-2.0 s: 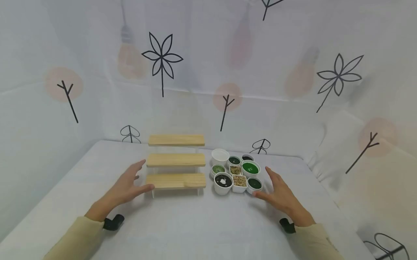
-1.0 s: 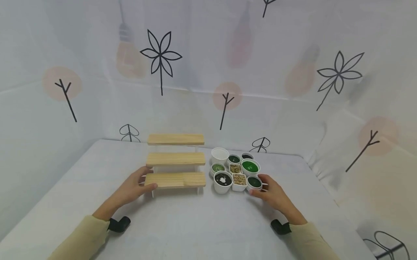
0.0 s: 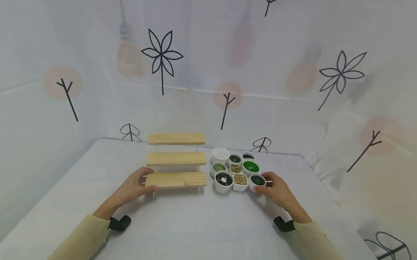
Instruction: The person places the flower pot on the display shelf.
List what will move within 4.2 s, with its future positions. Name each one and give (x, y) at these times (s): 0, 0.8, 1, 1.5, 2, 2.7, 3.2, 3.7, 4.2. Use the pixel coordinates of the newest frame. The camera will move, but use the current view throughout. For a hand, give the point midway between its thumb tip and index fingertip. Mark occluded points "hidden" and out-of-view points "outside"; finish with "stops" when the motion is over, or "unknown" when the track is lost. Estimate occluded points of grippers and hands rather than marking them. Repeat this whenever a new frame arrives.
small round white pot with dark green filling: (257, 183) (248, 166) (235, 157) (205, 142) (177, 133) (161, 131) stops
right hand: (263, 183) (253, 166) (241, 158) (210, 144) (182, 133) (165, 130) (168, 128) (198, 134) (227, 153)

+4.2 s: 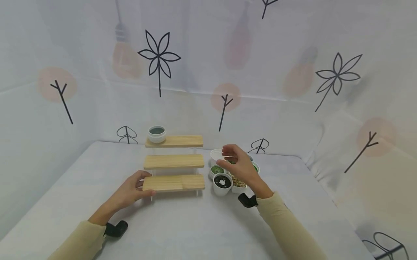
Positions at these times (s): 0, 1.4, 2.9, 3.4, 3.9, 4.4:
square white pot with light pebbles: (239, 185) (239, 184) (240, 185) (243, 171) (223, 150) (203, 138)
right hand: (226, 155) (245, 180) (248, 183) (251, 171) (229, 149) (209, 137)

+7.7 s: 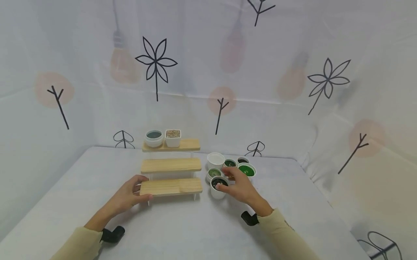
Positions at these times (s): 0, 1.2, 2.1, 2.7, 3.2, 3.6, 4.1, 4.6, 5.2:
round white pot with black filling and white patch: (219, 187) (221, 186) (220, 166) (205, 139) (193, 135) stops
right hand: (224, 178) (224, 184) (224, 162) (208, 135) (197, 130) (195, 129) (198, 130) (216, 138) (233, 156)

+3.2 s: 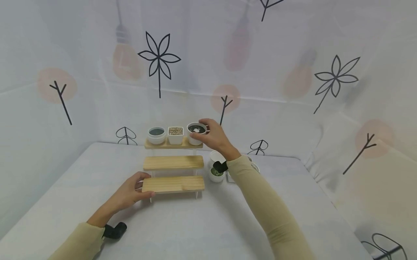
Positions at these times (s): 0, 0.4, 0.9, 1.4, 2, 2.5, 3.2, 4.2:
right hand: (200, 128) (198, 127) (201, 128) (220, 136) (236, 155) (249, 163) (255, 166) (257, 169)

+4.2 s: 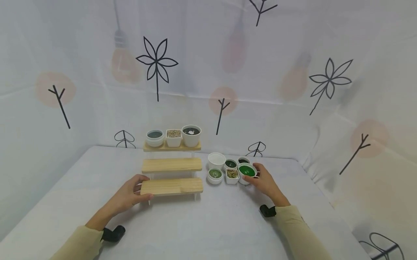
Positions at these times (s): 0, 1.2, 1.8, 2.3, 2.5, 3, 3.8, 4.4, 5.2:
round white pot with bright green filling: (247, 173) (248, 169) (235, 169) (219, 166) (210, 165) (185, 161) (154, 159) stops
right hand: (255, 170) (255, 165) (242, 165) (226, 164) (217, 163) (190, 158) (159, 157) (158, 157) (169, 160)

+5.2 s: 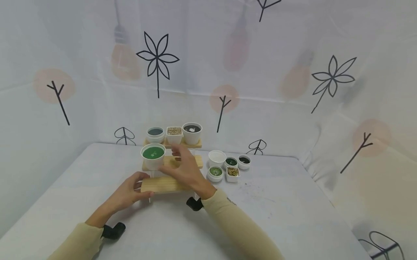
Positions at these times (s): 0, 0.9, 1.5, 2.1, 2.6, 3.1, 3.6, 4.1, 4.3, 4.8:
square white pot with brown pebbles: (233, 174) (233, 174) (233, 174) (233, 174) (233, 175) (233, 175) (234, 175) (234, 167) (231, 165) (216, 164)
right hand: (169, 158) (224, 161) (235, 163) (239, 168) (238, 172) (239, 173) (239, 173) (238, 165) (235, 163) (220, 162)

